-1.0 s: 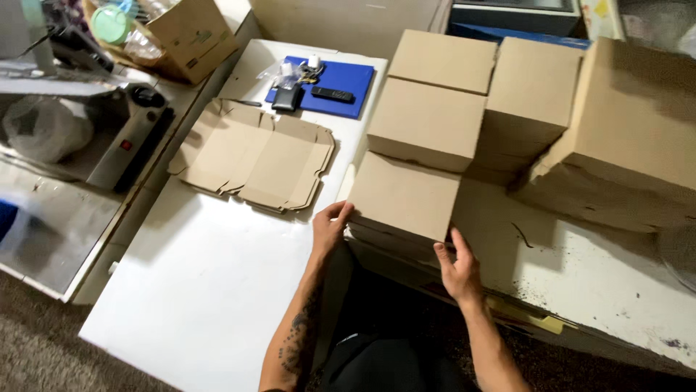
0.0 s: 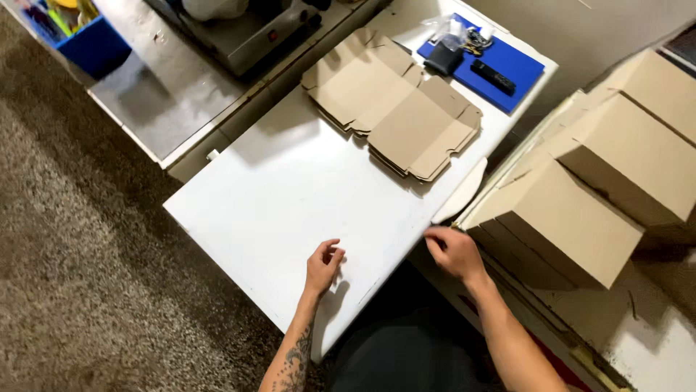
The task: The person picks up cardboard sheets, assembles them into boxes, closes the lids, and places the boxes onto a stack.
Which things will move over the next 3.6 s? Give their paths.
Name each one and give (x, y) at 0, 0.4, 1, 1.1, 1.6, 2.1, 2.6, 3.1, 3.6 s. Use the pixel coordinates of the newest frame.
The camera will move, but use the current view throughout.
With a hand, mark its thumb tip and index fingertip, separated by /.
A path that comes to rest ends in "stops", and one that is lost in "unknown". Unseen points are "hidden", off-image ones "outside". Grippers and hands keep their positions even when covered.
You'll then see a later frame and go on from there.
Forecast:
flat die-cut cardboard box sheet: (391, 106) (391, 106) (395, 99) (394, 97) (297, 189) (287, 219) (285, 220) (282, 220) (294, 231)
left hand: (341, 248)/(338, 242) (343, 250)/(339, 247) (340, 242)/(337, 242) (340, 242)/(336, 242) (341, 254)/(340, 253) (328, 252)/(327, 244) (326, 251)/(326, 244) (323, 255)/(326, 246) (338, 255)/(325, 246)
right hand: (427, 238)/(424, 234) (389, 164)/(400, 157) (408, 143)/(404, 146) (404, 142)/(401, 145) (358, 228)/(354, 227) (385, 239)/(365, 222) (368, 228)/(367, 225) (360, 235)/(358, 233) (372, 205)/(380, 197)

